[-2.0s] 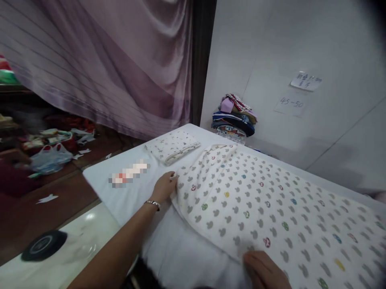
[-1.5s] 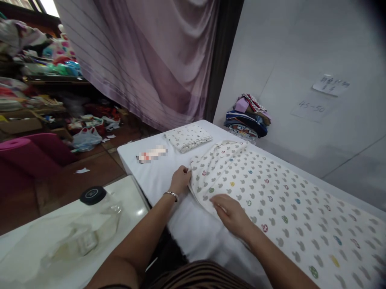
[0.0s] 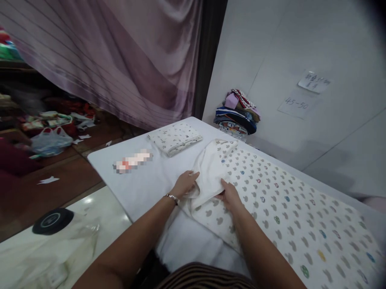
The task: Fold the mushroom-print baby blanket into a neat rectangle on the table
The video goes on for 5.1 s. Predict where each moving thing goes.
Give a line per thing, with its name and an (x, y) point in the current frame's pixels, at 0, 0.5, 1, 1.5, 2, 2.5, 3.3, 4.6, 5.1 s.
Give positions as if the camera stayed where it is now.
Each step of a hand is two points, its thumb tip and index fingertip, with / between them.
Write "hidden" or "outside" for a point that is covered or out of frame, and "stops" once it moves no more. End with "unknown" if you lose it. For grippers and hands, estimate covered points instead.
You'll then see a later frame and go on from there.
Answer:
white mushroom-print baby blanket: (274, 202) (266, 193) (251, 185) (247, 184) (246, 183) (246, 184) (258, 194) (249, 194) (259, 217)
left hand: (199, 174)/(195, 175) (173, 152)/(176, 145) (171, 166)/(169, 163) (170, 164)/(167, 167) (168, 159)/(167, 167) (172, 162)/(168, 166) (173, 165)/(175, 165) (194, 213)/(191, 207) (191, 204)/(194, 205)
right hand: (220, 179)/(218, 179) (205, 170)/(206, 162) (176, 172)/(176, 163) (169, 177)/(167, 170) (169, 178)/(168, 172) (165, 181)/(165, 171) (201, 166)/(197, 163) (226, 140)/(226, 137) (259, 169)/(255, 163)

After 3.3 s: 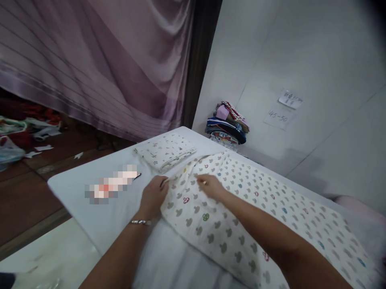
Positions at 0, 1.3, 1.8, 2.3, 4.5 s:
white mushroom-print baby blanket: (259, 209) (244, 200) (261, 227) (260, 231) (256, 222)
left hand: (168, 184)/(170, 183) (195, 243)/(191, 236) (191, 232)/(195, 233) (193, 228)/(196, 233) (147, 193)/(146, 194)
right hand: (200, 183)/(195, 179) (222, 151)/(221, 148) (258, 182)/(252, 175) (253, 174)/(258, 179) (259, 146)/(255, 144)

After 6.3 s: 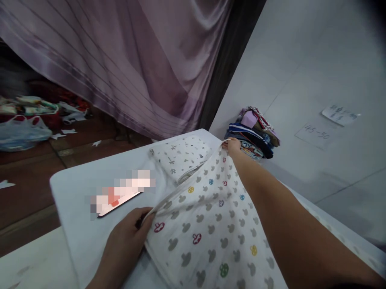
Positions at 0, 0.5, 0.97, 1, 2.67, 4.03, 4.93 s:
white mushroom-print baby blanket: (241, 225) (243, 222) (281, 264) (283, 268) (292, 282) (243, 230) outside
left hand: (153, 214)/(152, 212) (160, 221)/(161, 216) (175, 255)/(180, 257) (176, 255)/(181, 258) (181, 254)/(182, 257) (154, 211)/(153, 208) (158, 212)/(158, 206)

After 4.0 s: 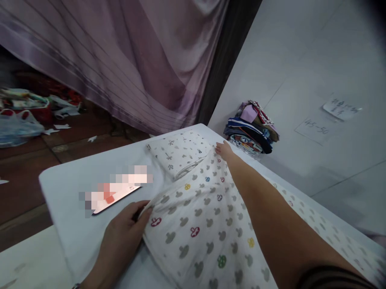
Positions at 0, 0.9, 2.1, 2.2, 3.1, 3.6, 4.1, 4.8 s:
white mushroom-print baby blanket: (241, 225) outside (318, 280) (318, 281) (305, 267) (285, 252) (278, 248) (278, 245)
left hand: (151, 208)/(150, 205) (155, 209)/(155, 202) (147, 249)/(151, 254) (147, 247)/(151, 250) (193, 180)/(189, 180) (191, 176)/(186, 175) (194, 178)/(192, 175) (198, 167)/(191, 170)
right hand: (217, 142)/(222, 138) outside outside outside outside/(262, 259) outside/(269, 280) outside/(262, 278) outside/(262, 279)

